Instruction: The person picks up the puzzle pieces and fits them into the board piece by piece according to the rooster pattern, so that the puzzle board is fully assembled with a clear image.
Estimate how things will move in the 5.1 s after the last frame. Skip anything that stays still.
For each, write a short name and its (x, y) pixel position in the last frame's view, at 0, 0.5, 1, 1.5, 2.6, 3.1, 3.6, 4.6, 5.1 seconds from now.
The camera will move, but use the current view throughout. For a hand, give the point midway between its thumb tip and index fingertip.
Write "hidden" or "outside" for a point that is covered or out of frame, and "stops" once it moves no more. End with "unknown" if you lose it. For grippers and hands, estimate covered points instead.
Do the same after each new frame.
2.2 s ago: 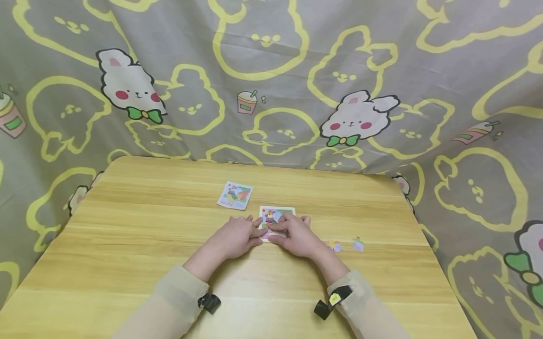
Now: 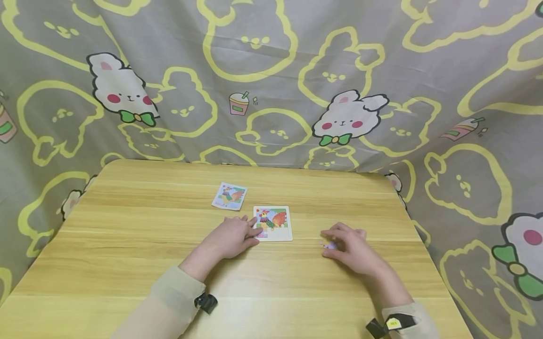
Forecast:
yellow and purple puzzle piece: (330, 246) (330, 246) (329, 246) (327, 246) (316, 237) (301, 231) (286, 230) (272, 230) (272, 230)
right hand: (323, 245) (330, 250) (329, 248) (327, 249) (311, 241) (296, 234) (281, 232) (267, 233) (270, 233)

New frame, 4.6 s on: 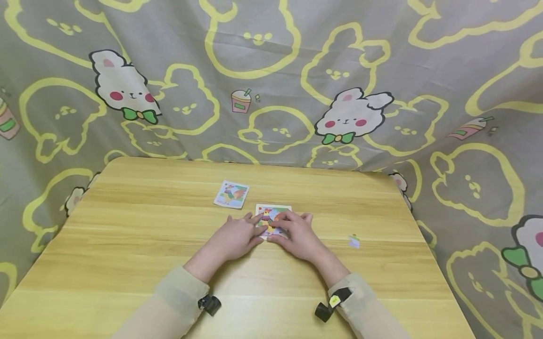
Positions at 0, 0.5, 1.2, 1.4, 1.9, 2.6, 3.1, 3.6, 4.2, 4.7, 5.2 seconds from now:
green and lavender puzzle piece: (354, 242) (354, 242) (354, 242) (354, 242) (354, 242) (354, 242) (354, 242) (355, 240) (352, 239) (349, 239) (328, 237)
right hand: (268, 232) (272, 232) (273, 233) (277, 234) (277, 234) (321, 232) (351, 238) (353, 239) (349, 239) (346, 239) (324, 237)

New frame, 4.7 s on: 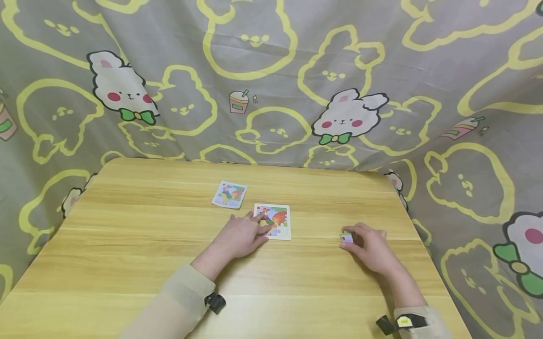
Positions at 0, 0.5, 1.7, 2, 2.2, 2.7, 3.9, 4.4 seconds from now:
green and lavender puzzle piece: (346, 237) (325, 235) (283, 230) stops
right hand: (343, 238) (321, 236) (280, 229) stops

